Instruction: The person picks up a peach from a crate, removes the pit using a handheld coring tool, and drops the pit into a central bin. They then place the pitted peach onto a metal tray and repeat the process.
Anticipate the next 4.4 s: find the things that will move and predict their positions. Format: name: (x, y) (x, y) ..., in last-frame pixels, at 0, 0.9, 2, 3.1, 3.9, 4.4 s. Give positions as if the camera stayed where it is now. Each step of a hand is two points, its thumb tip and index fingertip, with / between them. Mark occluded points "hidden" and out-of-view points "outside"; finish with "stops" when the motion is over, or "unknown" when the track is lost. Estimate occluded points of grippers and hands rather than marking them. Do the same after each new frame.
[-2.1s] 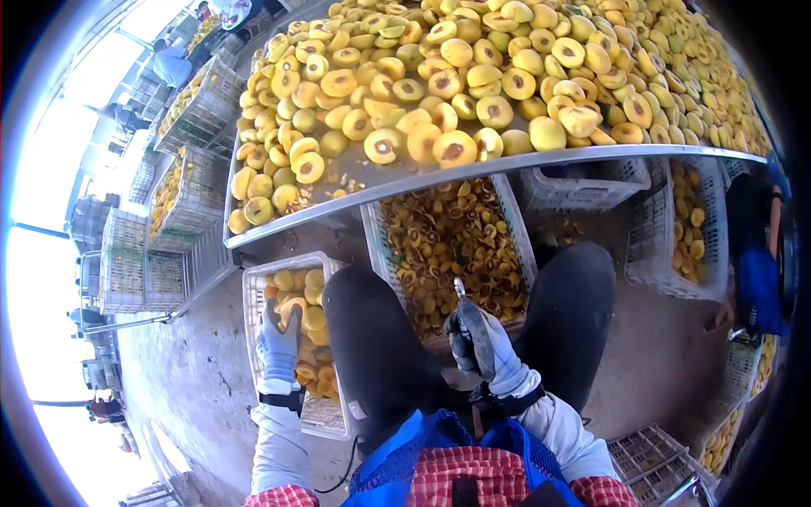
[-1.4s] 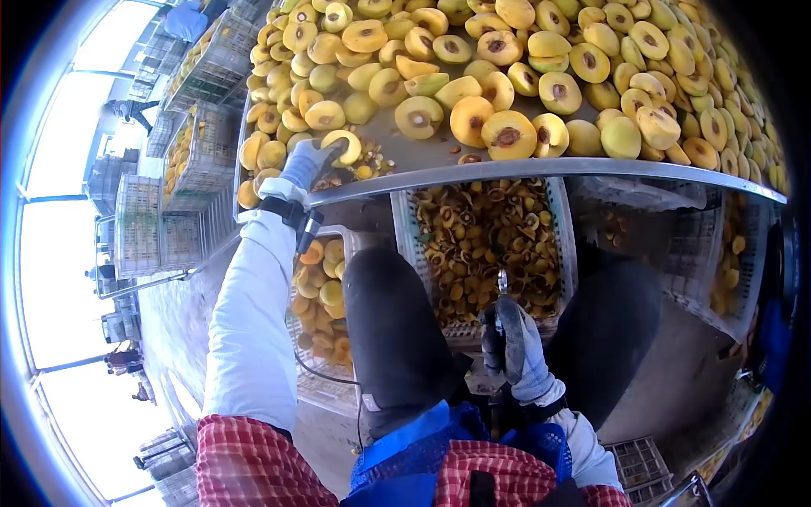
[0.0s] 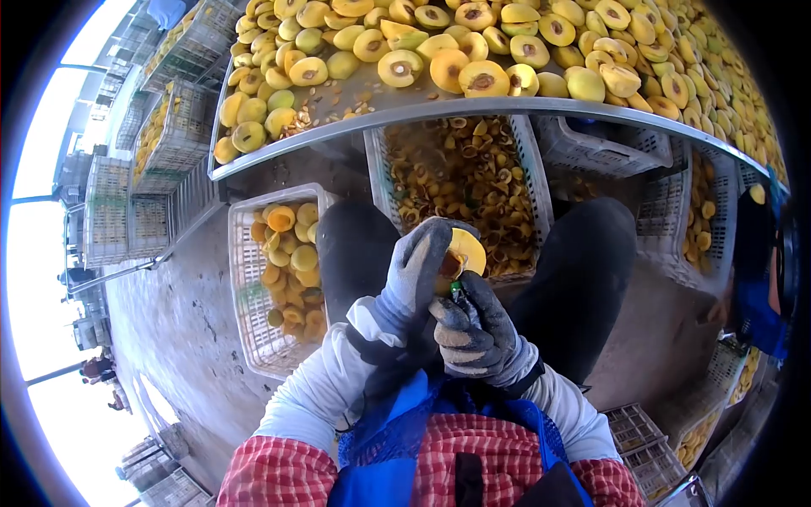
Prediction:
green-collared coring tool: (460, 297) (464, 258) (449, 231) (478, 239) (472, 269) (474, 276)
yellow peach half: (460, 255) (293, 280) hidden hidden hidden hidden
yellow peach half: (400, 67) (400, 67) (400, 67) (451, 219) (461, 239) (468, 240)
left hand: (446, 231)/(464, 236) (282, 274)/(282, 263) (298, 210)/(283, 196) (446, 202)/(450, 190) (459, 228)/(462, 214) (471, 234)/(470, 219)
right hand: (469, 272)/(460, 318) (481, 246)/(458, 272) (456, 227)/(439, 255) (464, 245)/(478, 234) (469, 287)/(458, 285) (486, 275)/(466, 313)

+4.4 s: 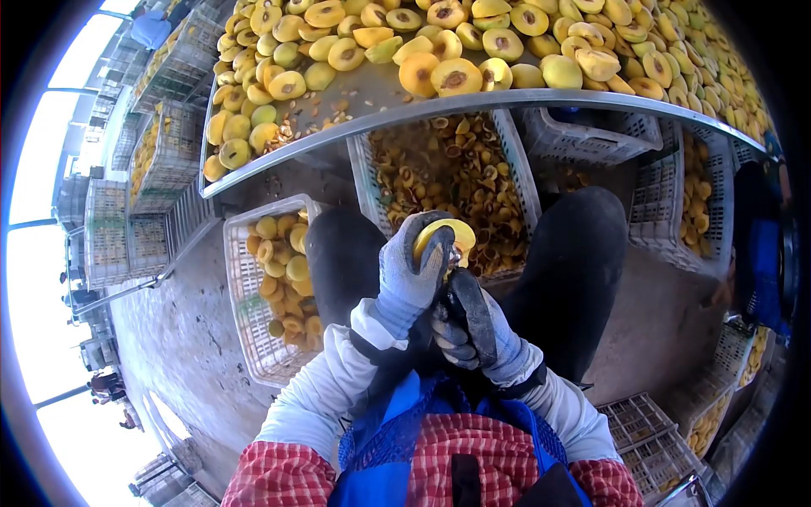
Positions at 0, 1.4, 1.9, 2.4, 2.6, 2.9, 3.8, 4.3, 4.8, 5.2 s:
green-collared coring tool: (451, 276) (479, 213) (465, 233) (456, 274) (469, 255) (449, 236) (489, 199) (464, 250) (464, 264) (453, 271)
orange peach half: (419, 74) (419, 66) (445, 203) (451, 240) (298, 251) hidden hidden hidden hidden hidden
yellow peach half: (413, 52) (413, 52) (413, 52) (413, 52) (413, 52) (413, 52) (410, 127) (442, 221) (442, 239) (443, 245)
left hand: (445, 234)/(445, 220) (435, 68)/(402, 47) (442, 181)/(441, 166) (428, 216)/(447, 215) (311, 249)/(287, 231) (365, 121)/(348, 100) (427, 108)/(411, 92) (445, 199)/(436, 187) (443, 226)/(444, 208) (454, 231)/(455, 216)
right hand: (463, 275)/(445, 314) (483, 217)/(467, 233) (459, 241)/(455, 232) (472, 257)/(453, 306) (485, 246)/(456, 283) (466, 237)/(438, 260) (485, 207)/(473, 206) (458, 262)/(459, 243) (455, 277)/(451, 263) (447, 289)/(435, 283)

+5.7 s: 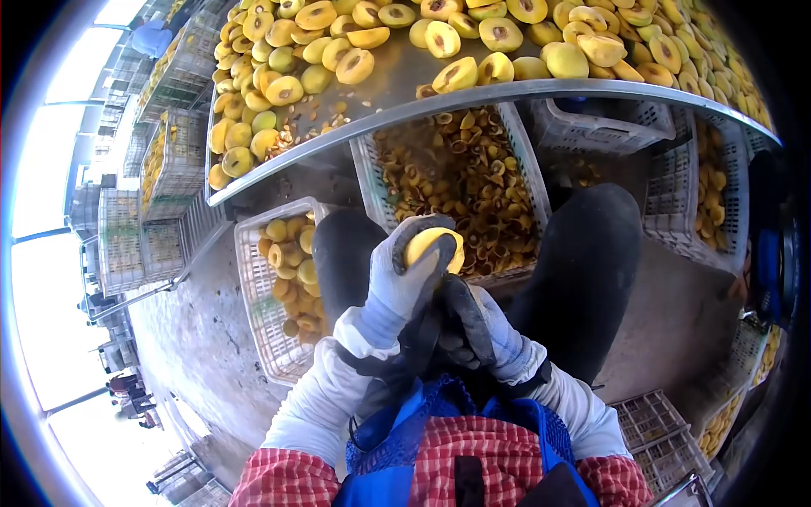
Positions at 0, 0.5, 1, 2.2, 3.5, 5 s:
green-collared coring tool: (450, 282) (447, 287) (437, 296) (528, 185) (456, 289) hidden
yellow peach half: (435, 251) (451, 252) hidden hidden hidden hidden
large yellow peach half: (455, 75) (455, 75) (455, 75) (433, 80) (436, 258) hidden
left hand: (449, 245)/(447, 222) (425, 231)/(452, 221) (297, 301)/(282, 290) (443, 93)/(413, 72) (430, 248)/(435, 231) (515, 176)/(518, 133)
right hand: (458, 270)/(433, 316) (462, 274)/(446, 318) (451, 281)/(436, 328) (513, 188)/(499, 187) (446, 300)/(439, 303) (404, 265)/(395, 264)

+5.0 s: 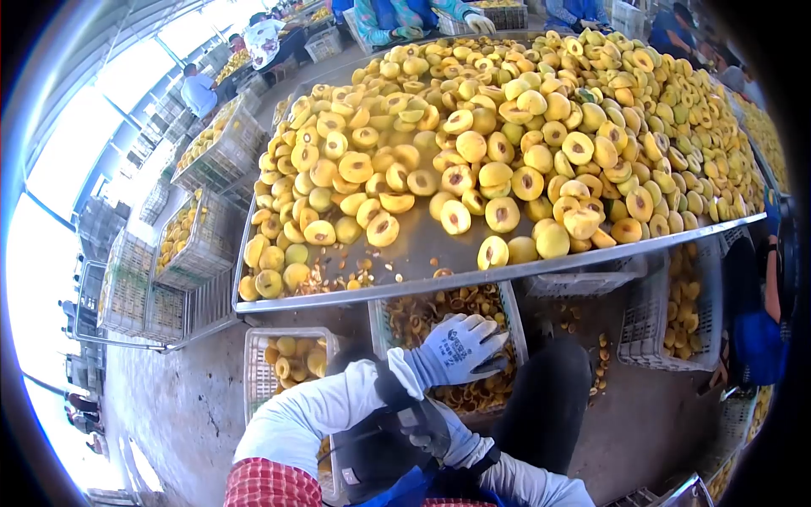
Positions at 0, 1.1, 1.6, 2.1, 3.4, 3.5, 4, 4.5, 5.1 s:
green-collared coring tool: hidden (462, 352) (489, 374) (446, 400) (441, 388) (447, 382) hidden hidden (439, 419)
yellow peach half: hidden (409, 224) (451, 387) (431, 386) hidden hidden hidden hidden hidden
orange peach half: hidden hidden hidden hidden (372, 261) (380, 270) (420, 322) (410, 398) (416, 403)
left hand: (496, 352)/(501, 323) (413, 247)/(421, 210) (444, 394)/(445, 349) (418, 372)/(429, 364) (381, 292)/(351, 256) (399, 268)/(384, 227) (421, 354)/(424, 320) (409, 391)/(411, 376) (414, 396)/(414, 382)
right hand: (410, 408)/(402, 405) (457, 355)/(445, 363) (477, 385)/(463, 377) (443, 411)/(452, 401) (450, 387)/(432, 404) (453, 380)/(434, 395) (471, 365)/(449, 379) (439, 408)/(441, 387) (434, 427)/(440, 422)

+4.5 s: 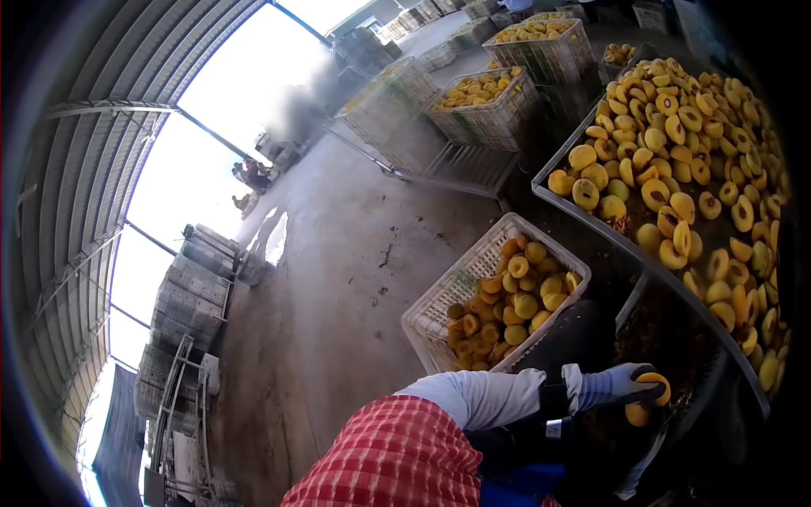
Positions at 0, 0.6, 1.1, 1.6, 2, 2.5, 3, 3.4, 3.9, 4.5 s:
green-collared coring tool: hidden (639, 431) (638, 432) (635, 436) (632, 439) (662, 438) (703, 395) (710, 403) (702, 411) (670, 417)
orange peach half: (649, 395) (648, 404) (649, 407) (648, 410) (655, 415) (642, 406) hidden hidden hidden hidden
yellow peach half: hidden (684, 239) (684, 239) (684, 239) (684, 239) (684, 239) (684, 239) (684, 239) (700, 211) (677, 396)
left hand: (661, 391)/(660, 379) (657, 398)/(658, 386) (655, 403)/(658, 387) (652, 405)/(657, 390) (662, 414)/(666, 397) (644, 382)/(650, 390) (613, 460)/(635, 435) (614, 491)/(630, 477) (703, 259)/(706, 230) (688, 378)/(693, 377)
right hand: (641, 422)/(656, 407) (633, 435)/(635, 434) (631, 437)/(634, 428) (627, 438)/(629, 426) (627, 441)/(617, 430) (665, 441)/(645, 450) (709, 401)/(691, 402) (703, 399)/(705, 399) (700, 407)/(685, 413) (667, 419)/(665, 415)

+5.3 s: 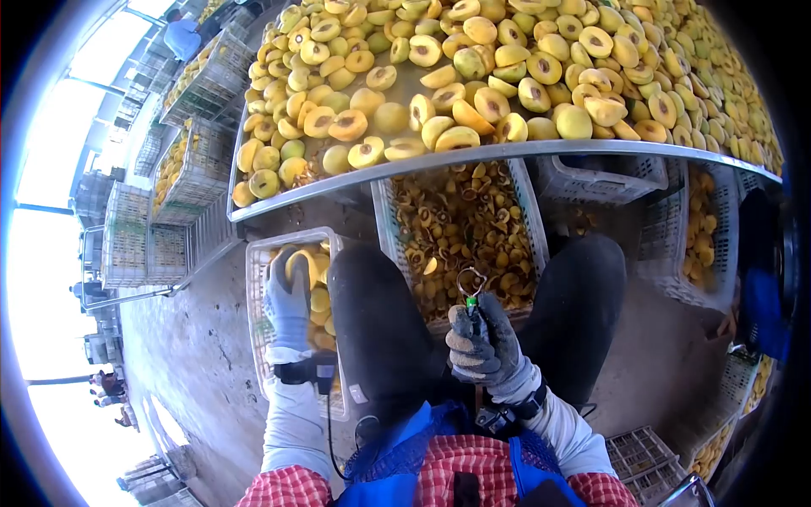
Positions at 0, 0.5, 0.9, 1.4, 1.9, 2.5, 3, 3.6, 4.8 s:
green-collared coring tool: (471, 303) (475, 262) (468, 248) (460, 290) (477, 286) (437, 300) (474, 260) (470, 255) (437, 282)
yellow peach half: (366, 152) (378, 142) (454, 227) (462, 265) (409, 278) (362, 306) hidden hidden hidden
yellow peach half: (404, 150) (404, 150) (404, 150) (404, 150) (404, 150) (404, 150) (409, 140) (460, 235) hidden
left hand: (304, 266)/(297, 253) (384, 148)/(376, 127) (450, 199)/(456, 195) (461, 241)/(471, 233) (394, 273)/(396, 251) (342, 295)/(346, 278) (415, 147)/(395, 129) (453, 208)/(463, 208) (318, 191)/(300, 184)
right hand: (484, 292)/(462, 325) (484, 260)/(462, 287) (463, 258)/(466, 250) (472, 288)/(444, 317) (488, 284)/(466, 303) (425, 309)/(432, 297) (462, 274)/(461, 269) (466, 264)/(469, 260) (451, 273)/(435, 305)

